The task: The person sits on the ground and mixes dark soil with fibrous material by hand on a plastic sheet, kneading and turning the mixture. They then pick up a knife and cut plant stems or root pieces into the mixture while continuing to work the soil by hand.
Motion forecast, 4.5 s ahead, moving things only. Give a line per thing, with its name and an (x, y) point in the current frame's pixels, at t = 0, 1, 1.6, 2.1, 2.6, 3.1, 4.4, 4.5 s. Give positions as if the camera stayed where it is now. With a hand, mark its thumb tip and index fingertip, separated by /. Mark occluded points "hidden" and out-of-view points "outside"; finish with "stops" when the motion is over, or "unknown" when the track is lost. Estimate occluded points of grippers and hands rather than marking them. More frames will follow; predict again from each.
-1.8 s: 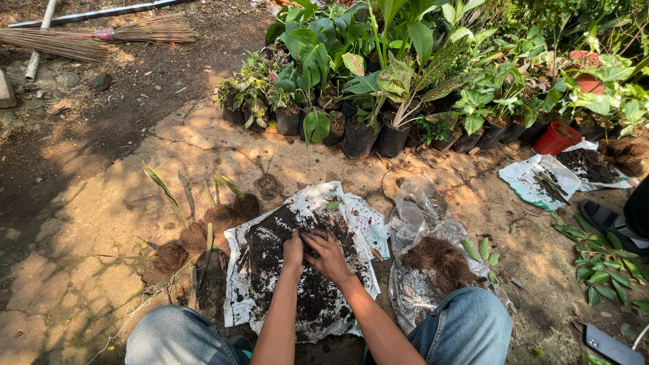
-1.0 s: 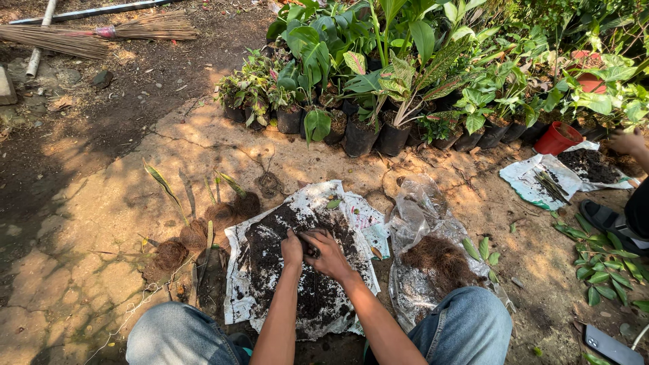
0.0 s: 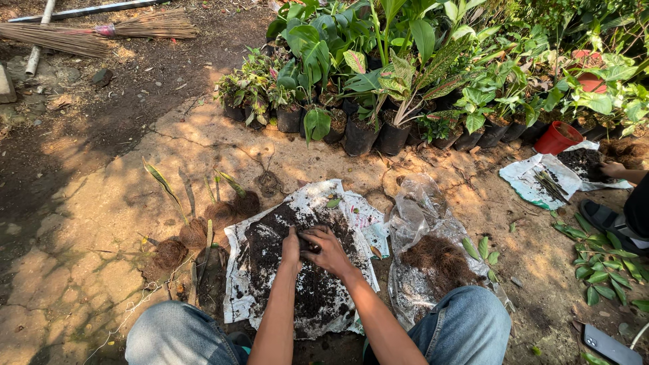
dark soil ball: (305, 241) (315, 229) stops
left hand: (291, 227)/(305, 233) (303, 221)/(309, 216) (319, 223)/(315, 210) (311, 221)/(313, 207) (316, 224)/(312, 206) (298, 217)/(298, 205) (314, 228)/(309, 227) (315, 231)/(310, 231)
right hand: (304, 257)/(300, 233) (312, 230)/(322, 216) (314, 228)/(312, 230) (313, 225)/(313, 221) (309, 234)/(313, 220) (306, 233)/(309, 225) (322, 229)/(323, 225) (324, 230)/(326, 227)

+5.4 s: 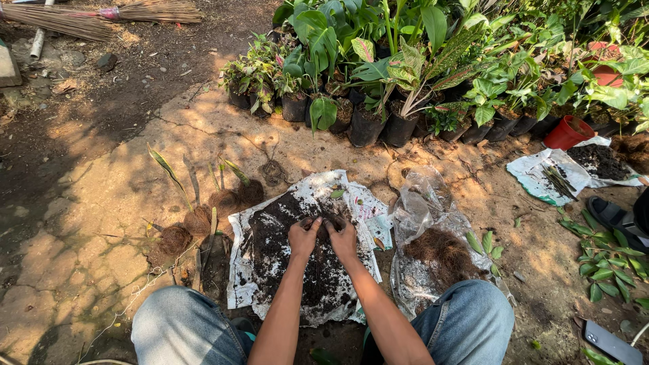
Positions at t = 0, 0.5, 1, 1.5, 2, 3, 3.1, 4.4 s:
dark soil ball: (322, 222) (320, 214) (325, 220) (323, 214) (325, 215) (324, 214) (325, 214) (316, 203)
left hand: (320, 220)/(316, 225) (314, 213)/(313, 209) (319, 219)/(317, 223) (318, 219)/(313, 216) (322, 219)/(316, 220) (324, 220)/(318, 214) (324, 218)/(319, 215) (312, 205)/(309, 203)
right hand: (329, 223)/(332, 216) (326, 220)/(330, 211) (332, 224)/(334, 220) (328, 220)/(330, 215) (329, 221)/(331, 217) (334, 216)/(335, 211) (337, 213)/(335, 210) (329, 218)/(334, 203)

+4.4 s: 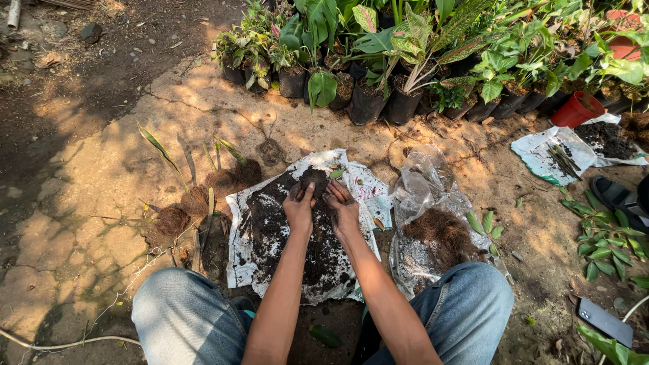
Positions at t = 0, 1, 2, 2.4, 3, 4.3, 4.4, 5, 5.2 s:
dark soil ball: (315, 184) (323, 188) (324, 191) (322, 195) (325, 194) (321, 193) (321, 191) (321, 194) (322, 197)
left hand: (311, 185)/(308, 184) (323, 193)/(317, 191) (320, 191)/(315, 190) (319, 194)/(313, 204) (316, 188)/(311, 191) (314, 194)/(309, 194) (313, 194)/(311, 197) (314, 195)/(313, 199) (318, 198)/(313, 194)

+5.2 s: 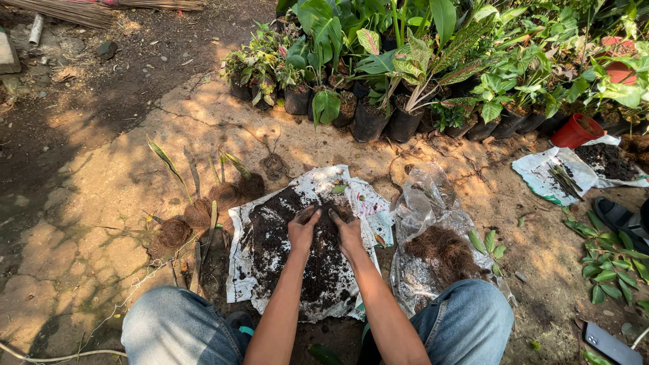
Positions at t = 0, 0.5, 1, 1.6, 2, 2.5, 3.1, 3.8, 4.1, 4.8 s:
dark soil ball: (323, 212) (326, 218) (319, 227) (319, 226) (321, 226) (322, 219) (327, 214) (335, 210) (334, 216) (332, 215)
long narrow plant cutting: hidden hidden hidden hidden (190, 284) (193, 253) (273, 185) (309, 175) (328, 177) (338, 184)
left hand: (319, 213)/(315, 209) (290, 213)/(291, 212) (218, 271)/(187, 281) (198, 292)/(172, 298) (192, 301)/(185, 309) (193, 260)/(190, 255) (272, 197)/(273, 194) (322, 201)/(317, 197) (329, 206)/(324, 200) (336, 215)/(326, 204)
right hand: (331, 214)/(331, 210) (323, 221)/(325, 214) (310, 226)/(313, 218) (311, 228)/(315, 220) (314, 226)/(318, 219) (316, 223)/(327, 223) (331, 210)/(331, 207) (346, 207)/(341, 201) (346, 207)/(338, 209) (334, 220)/(332, 209)

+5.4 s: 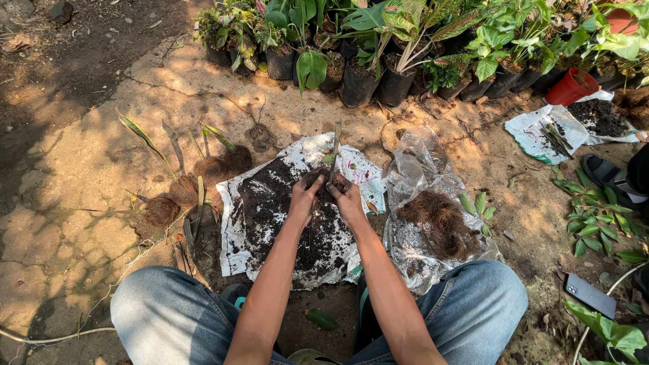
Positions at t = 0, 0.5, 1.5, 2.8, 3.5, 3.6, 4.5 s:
long narrow plant cutting: (334, 159) (330, 155) (329, 150) (318, 144) (315, 144) (317, 145) (312, 142)
left hand: (322, 178)/(322, 173) (318, 174)/(325, 175) (325, 181)/(324, 173) (319, 176)/(321, 170) (318, 176)/(319, 170) (318, 178)/(321, 173) (304, 170)/(313, 169)
right hand: (329, 187)/(327, 178) (328, 186)/(326, 178) (345, 176)/(331, 168) (326, 184)/(331, 168) (324, 187)/(323, 172) (326, 188)/(324, 173) (317, 187)/(319, 174)

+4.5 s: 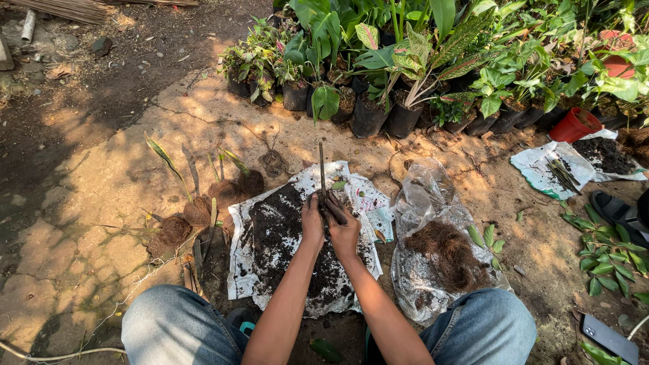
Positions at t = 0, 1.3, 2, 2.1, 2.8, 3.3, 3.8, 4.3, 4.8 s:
dark soil ball: (327, 208) (324, 212) (320, 209) (321, 210) (317, 211) stops
long narrow plant cutting: (322, 169) (315, 177) (316, 174) (317, 175) (307, 175) (311, 179) (310, 176) (316, 180) (321, 176)
left hand: (314, 196)/(322, 195) (312, 199)/(317, 207) (307, 195)/(317, 204) (308, 196)/(318, 205) (303, 195)/(318, 200) (306, 203)/(318, 207) (302, 198)/(312, 201) stops
right hand: (327, 213)/(329, 200) (318, 224)/(316, 211) (318, 225)/(312, 210) (318, 225)/(314, 211) (315, 227)/(311, 208) (317, 225)/(313, 209) (313, 230)/(310, 212) (313, 233)/(310, 213) (317, 227)/(310, 212)

